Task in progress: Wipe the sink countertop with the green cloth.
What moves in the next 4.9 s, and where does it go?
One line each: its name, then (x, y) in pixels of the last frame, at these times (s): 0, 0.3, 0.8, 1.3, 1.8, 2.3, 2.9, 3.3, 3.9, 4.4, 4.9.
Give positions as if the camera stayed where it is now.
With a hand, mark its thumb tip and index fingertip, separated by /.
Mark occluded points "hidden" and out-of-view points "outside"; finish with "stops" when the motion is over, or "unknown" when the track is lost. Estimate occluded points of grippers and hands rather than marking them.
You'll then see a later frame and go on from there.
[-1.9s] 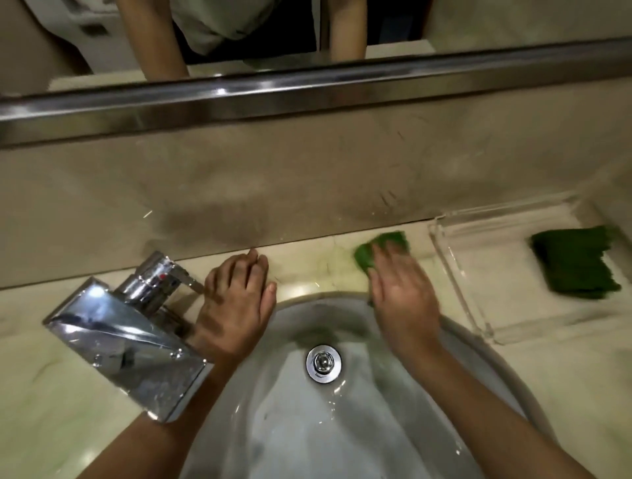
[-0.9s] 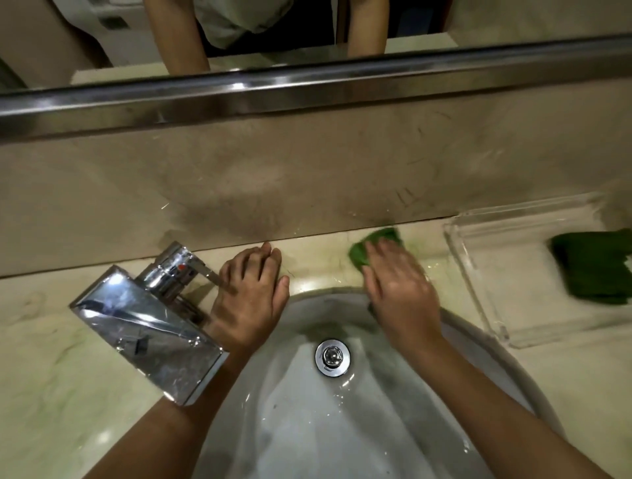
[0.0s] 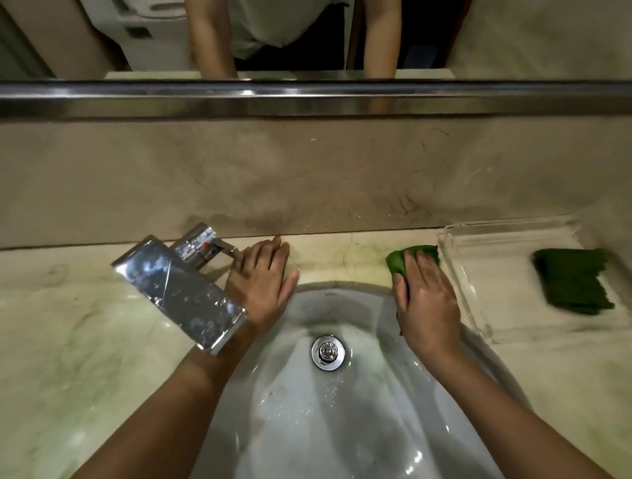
bright green cloth: (412, 271) (406, 266) (295, 274) (281, 275) (263, 273) (295, 276) (278, 363) (62, 445) (118, 341) (157, 384) (222, 330)
left hand: (294, 270)/(281, 254) (288, 393)/(279, 349) (132, 335)/(126, 303) (134, 333)/(127, 300) (135, 332)/(127, 298) (135, 332)/(127, 298) (66, 349)/(80, 333) outside/(27, 331) (0, 365)/(28, 332) (61, 337)/(86, 302) (82, 328)/(99, 292)
right hand: (401, 273)/(411, 257) (394, 274)/(403, 258) (288, 277)/(288, 257) (275, 279)/(275, 256) (252, 290)/(247, 267) (296, 279)/(286, 265) (287, 378)/(261, 345) (50, 474)/(30, 455) (131, 367)/(98, 329) (152, 417)/(134, 373) (220, 350)/(209, 315)

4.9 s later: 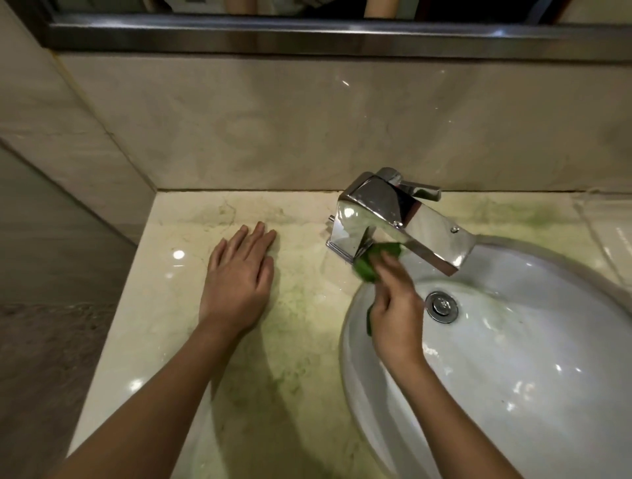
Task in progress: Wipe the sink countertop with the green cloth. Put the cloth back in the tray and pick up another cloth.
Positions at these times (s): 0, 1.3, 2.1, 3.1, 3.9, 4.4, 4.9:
bright green cloth: (376, 272) (310, 311) (461, 367) (614, 236) (625, 238) stops
dark green cloth with zigzag edge: hidden hidden outside outside outside outside (450, 319)
left hand: (269, 257)/(271, 229) (251, 253)/(264, 231) (349, 366)/(361, 330) (572, 235)/(539, 216) (560, 232)/(544, 217) (597, 265)/(569, 243) (275, 383)/(294, 356)
right hand: (386, 286)/(373, 255) (327, 323)/(301, 306) (469, 376)/(460, 349) outside/(618, 210) outside outside (433, 326)/(428, 282)

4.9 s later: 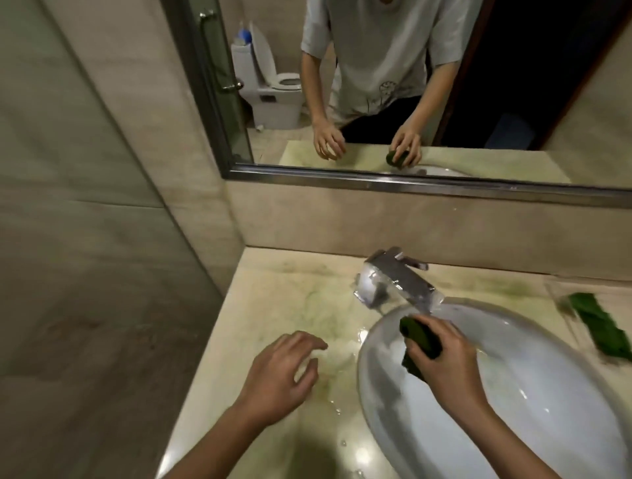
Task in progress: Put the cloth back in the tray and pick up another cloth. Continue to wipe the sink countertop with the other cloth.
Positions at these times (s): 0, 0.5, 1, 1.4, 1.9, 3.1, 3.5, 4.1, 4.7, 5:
dark green cloth with zigzag edge: (420, 343) (322, 308) (316, 299) (319, 296) (319, 282) (322, 285) (323, 272) (290, 283) (293, 269) (286, 282)
left hand: (316, 361)/(327, 349) (264, 315)/(270, 301) (266, 306)/(265, 285) (264, 306)/(264, 284) (265, 307)/(265, 286) (266, 304)/(265, 282) (252, 288)/(255, 270) (245, 286)/(249, 269) (213, 278)/(217, 267) (208, 282)/(213, 272)
right hand: (409, 345)/(406, 318) (315, 315)/(311, 291) (303, 305)/(324, 287) (316, 307)/(318, 292) (315, 289)/(319, 272) (303, 293)/(308, 278) (299, 273)/(310, 254) (274, 290)/(279, 279) (271, 269)/(279, 252) (268, 291)/(272, 272)

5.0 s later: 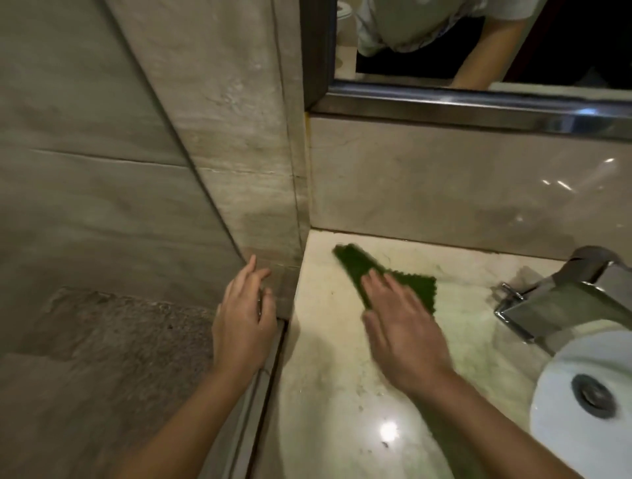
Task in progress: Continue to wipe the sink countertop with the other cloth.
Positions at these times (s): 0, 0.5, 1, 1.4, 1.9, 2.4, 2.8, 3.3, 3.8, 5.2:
dark green cloth with zigzag edge: (391, 291) (398, 281) (416, 298) (452, 319) (441, 367) (471, 327) (454, 325) (359, 342) (328, 388) (464, 358)
left hand: (269, 289)/(271, 269) (274, 301)/(278, 279) (325, 322)/(328, 293) (330, 327)/(329, 296) (334, 327)/(331, 293) (331, 322)/(332, 290) (321, 323)/(324, 295) (281, 337)/(285, 311) (238, 347)/(245, 321) (339, 370)/(339, 333)
right hand: (365, 306)/(365, 274) (364, 281)/(369, 248) (382, 307)/(381, 272) (423, 334)/(418, 298) (424, 409)/(409, 363) (445, 341)/(439, 305) (422, 337)/(420, 300) (325, 361)/(327, 320) (306, 431)/(299, 382) (435, 379)/(430, 337)

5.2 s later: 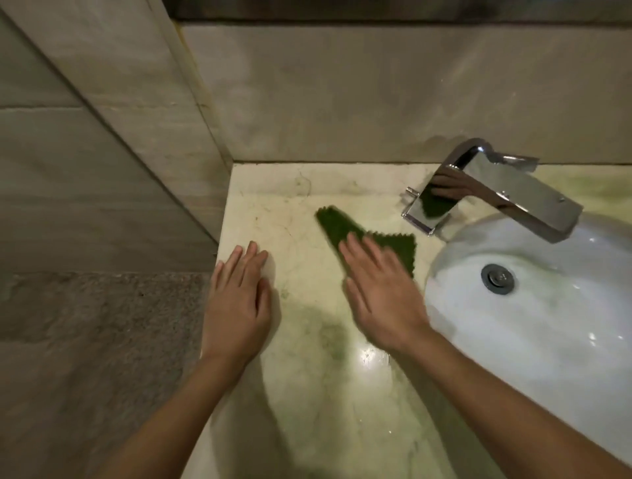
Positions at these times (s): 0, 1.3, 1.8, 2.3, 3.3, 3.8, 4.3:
dark green cloth with zigzag edge: (371, 254) (342, 343) (330, 310) (236, 370) (351, 291) (353, 357) (395, 398)
left hand: (264, 280)/(265, 252) (258, 300)/(264, 270) (198, 345)/(200, 312) (148, 369)/(153, 339) (228, 342)/(231, 306) (248, 378)/(254, 334) (251, 374)/(254, 330)
right hand: (347, 274)/(345, 243) (328, 384)/(316, 341) (301, 332)/(302, 293) (210, 413)/(207, 366) (330, 318)/(319, 283) (341, 398)/(324, 357) (391, 450)/(366, 404)

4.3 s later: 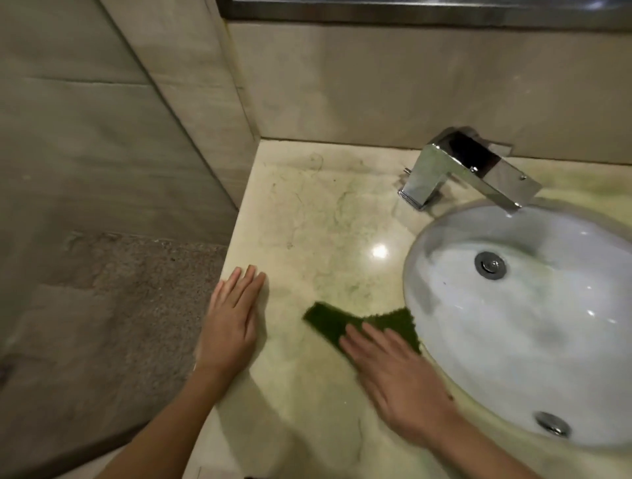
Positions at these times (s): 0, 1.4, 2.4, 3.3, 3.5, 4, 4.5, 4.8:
dark green cloth with zigzag edge: (368, 336) (248, 376) (354, 336) (453, 444) (435, 403) (448, 450) (494, 441) (518, 465)
left hand: (255, 300)/(262, 271) (165, 337)/(178, 305) (250, 343)/(257, 308) (304, 359)/(300, 320) (305, 359)/(302, 321) (306, 361)/(300, 322) (361, 389)/(368, 347) (423, 389)/(416, 345)
right hand: (359, 374)/(345, 338) (227, 413)/(231, 372) (322, 351)/(334, 316) outside/(429, 445) (422, 443)/(407, 396) outside/(430, 442) (506, 478)/(491, 427) outside/(508, 454)

